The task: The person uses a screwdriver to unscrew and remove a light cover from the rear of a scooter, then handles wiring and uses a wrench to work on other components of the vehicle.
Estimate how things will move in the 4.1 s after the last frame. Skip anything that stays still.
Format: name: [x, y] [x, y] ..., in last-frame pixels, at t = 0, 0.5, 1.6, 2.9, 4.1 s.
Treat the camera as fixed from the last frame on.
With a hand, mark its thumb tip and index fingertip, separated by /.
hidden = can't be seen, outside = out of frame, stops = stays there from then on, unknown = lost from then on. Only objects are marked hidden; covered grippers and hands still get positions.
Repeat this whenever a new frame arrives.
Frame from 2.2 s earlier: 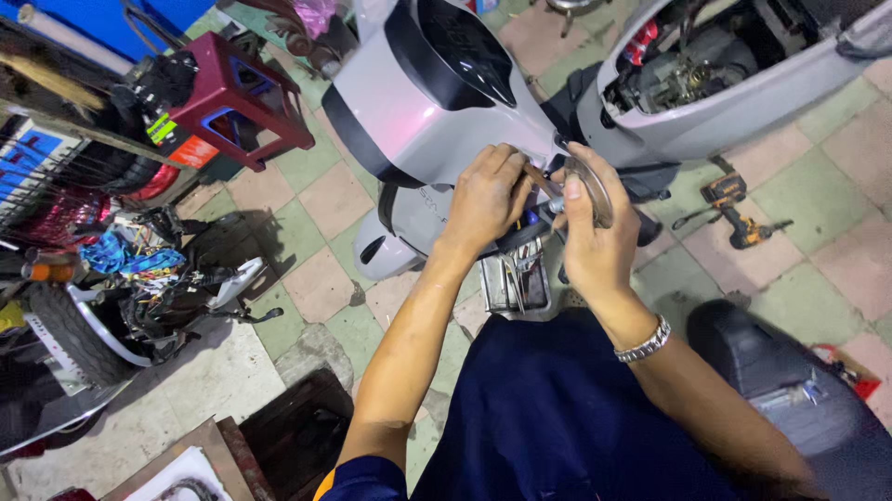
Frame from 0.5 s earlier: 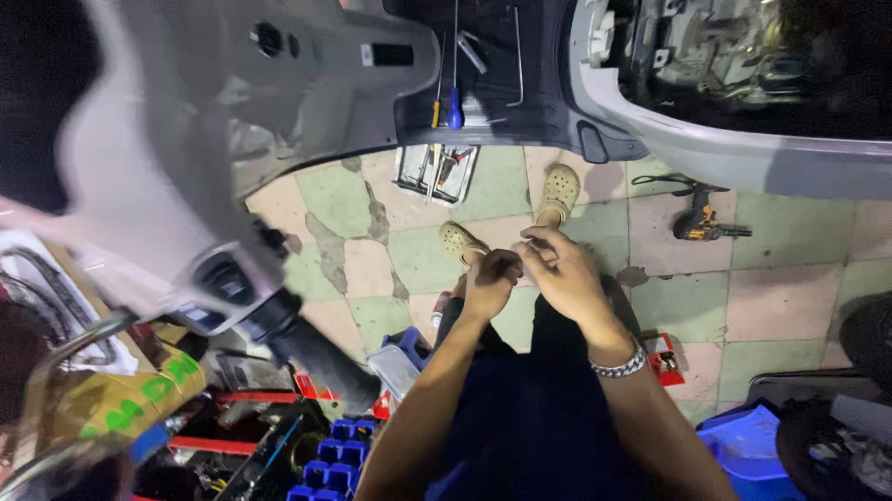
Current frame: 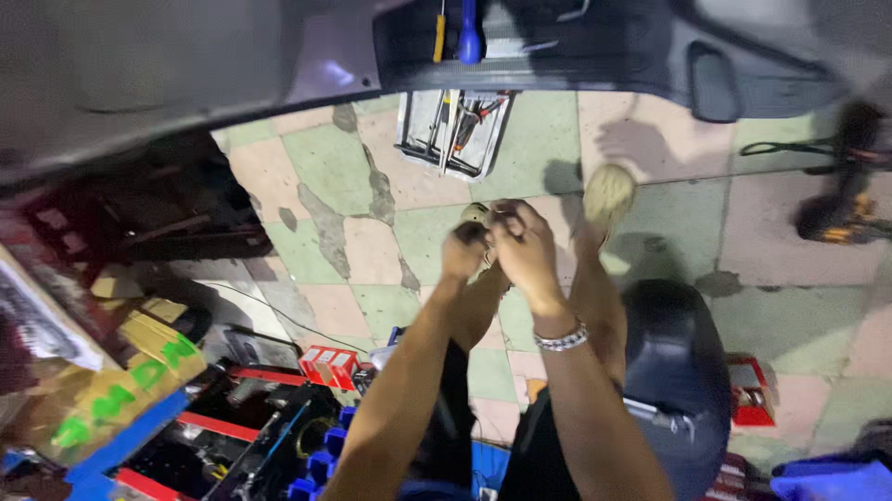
silver combination wrench: [449, 132] [449, 132] [485, 86] [461, 224] hidden
left hand: [481, 238]/[484, 233] [473, 117]/[450, 116] [486, 102]/[487, 114] [461, 213]/[462, 218] unknown
right hand: [496, 224]/[492, 211] [457, 231]/[456, 219] [456, 230]/[464, 227] [480, 265]/[490, 237] [248, 308]/[299, 281]

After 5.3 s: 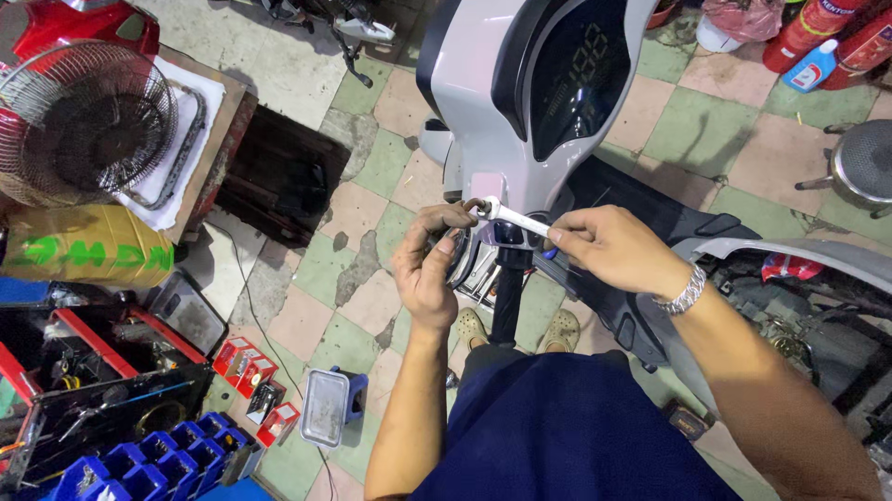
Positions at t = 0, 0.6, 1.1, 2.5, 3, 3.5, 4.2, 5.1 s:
round chrome rear-view mirror: [457, 256] [458, 257] [460, 256] [444, 244] [470, 223] [470, 223] [470, 223] hidden
silver combination wrench: [527, 224] [526, 226] [521, 232] [604, 326] [636, 432] [638, 460] [653, 309] [710, 247]
left hand: [449, 243]/[461, 224] [449, 240]/[463, 221] [450, 243]/[463, 222] [440, 285]/[392, 229] [568, 430]/[550, 428] [574, 463]/[557, 473] [589, 328]/[597, 340] [576, 286]/[566, 283]
right hand: [549, 239]/[550, 249] [552, 241]/[550, 246] [546, 255]/[542, 267] [578, 336]/[571, 361] [577, 403]/[560, 397] [590, 433]/[573, 427] [663, 368]/[659, 362] [582, 326]/[589, 320]

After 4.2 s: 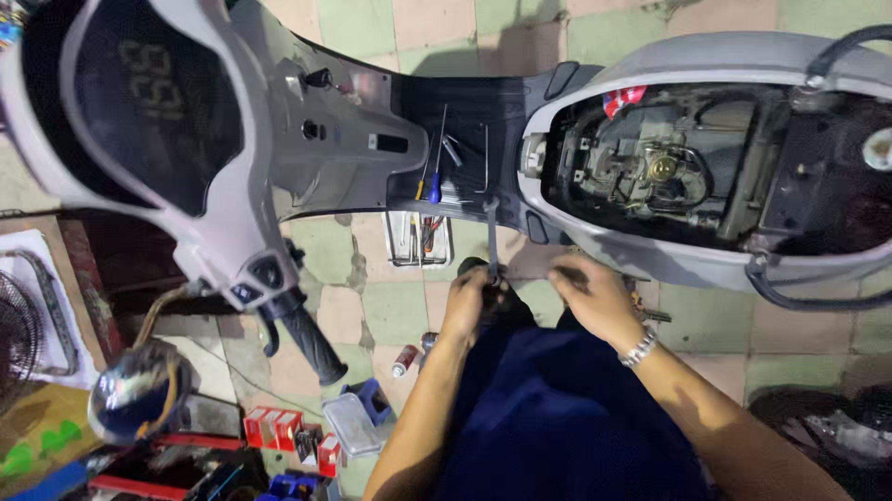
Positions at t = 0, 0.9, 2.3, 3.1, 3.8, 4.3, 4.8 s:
silver combination wrench: [492, 248] [511, 183] stops
long chrome socket: [452, 150] [452, 150] hidden [474, 187] [458, 156] stops
left hand: [484, 273]/[498, 279] [482, 212]/[474, 214] [506, 167]/[501, 146] [472, 202]/[474, 200] [465, 205]/[467, 216] [485, 237]/[489, 246] [515, 309]/[522, 308]
right hand: [553, 280]/[553, 270] [497, 257]/[500, 247] [499, 232]/[510, 226] [502, 216]/[509, 211] [493, 250]/[499, 246] [494, 266]/[496, 262] [523, 347]/[528, 343]

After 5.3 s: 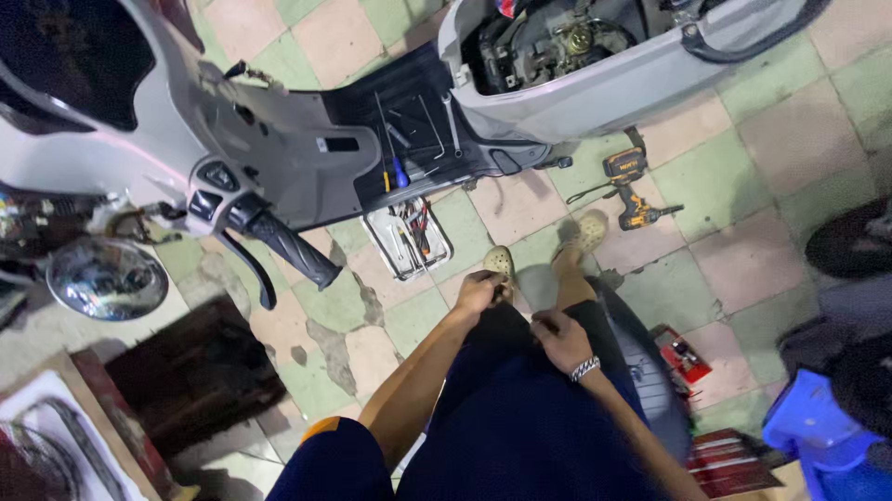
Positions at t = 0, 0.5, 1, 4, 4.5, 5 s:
long blue-handled screwdriver: [396, 161] [396, 161] [396, 161] hidden [648, 149] [697, 189]
left hand: [503, 273]/[508, 278] [516, 250]/[526, 252] [505, 227]/[515, 217] [644, 108]/[648, 116] [573, 124]/[579, 131] [552, 142]/[554, 148]
right hand: [537, 322]/[537, 319] [565, 261]/[566, 254] [560, 235]/[564, 232] unknown

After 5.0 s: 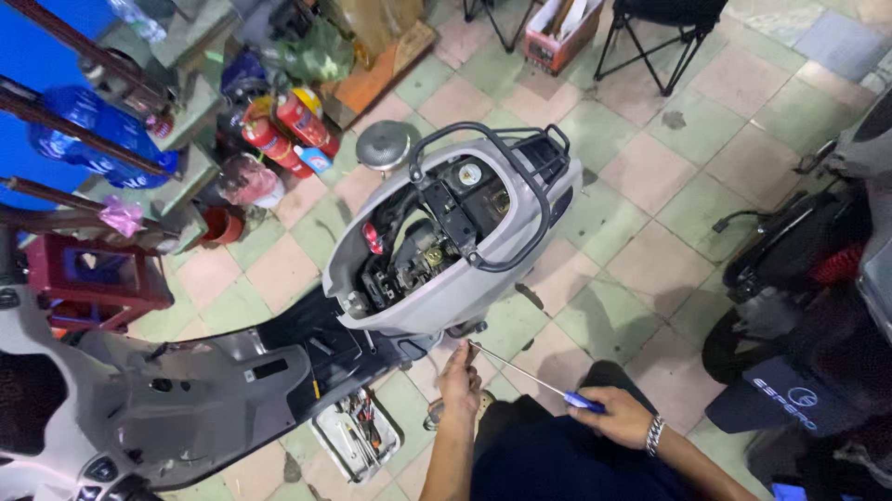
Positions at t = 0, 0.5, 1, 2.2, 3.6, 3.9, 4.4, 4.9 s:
long blue-handled screwdriver: [564, 395] [570, 383] [569, 362] [546, 256] [525, 301] [523, 294] [554, 268] [547, 284]
left hand: [463, 344]/[468, 347] [466, 360]/[472, 366] [485, 371]/[497, 379] [491, 346]/[488, 334] [493, 315]/[487, 315] [500, 277]/[493, 277] [530, 245]/[522, 245] [522, 258]/[514, 258]
right hand: [574, 414]/[581, 417] [580, 400]/[586, 398] [579, 379]/[587, 375] [548, 252]/[563, 253] [525, 294]/[527, 302] [526, 282]/[526, 294] [559, 263]/[557, 274] [551, 282]/[548, 289]

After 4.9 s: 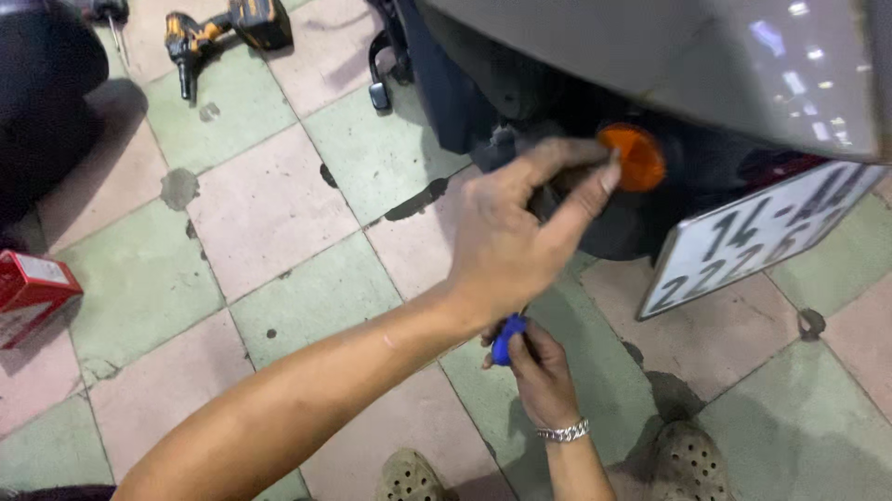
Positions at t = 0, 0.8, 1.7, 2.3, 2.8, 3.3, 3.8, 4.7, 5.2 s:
long blue-handled screwdriver: [513, 327] [516, 254] [536, 234] [546, 229] [524, 236] [524, 247] [528, 243] [522, 223] [534, 226]
left hand: [616, 180]/[614, 156] [552, 81]/[557, 73] [567, 115]/[568, 97] [569, 138]/[555, 113] [554, 112]/[545, 69] [570, 87]/[571, 81] [554, 90]/[559, 74] [575, 106]/[580, 88] [575, 102]/[577, 81]
right hand: [515, 336]/[497, 327] [517, 252]/[511, 239] [538, 246]/[532, 234] [548, 251]/[532, 235] [523, 261]/[503, 256] [528, 274]/[504, 269] [536, 270]/[512, 263] [519, 254]/[510, 234] [538, 252]/[518, 247]

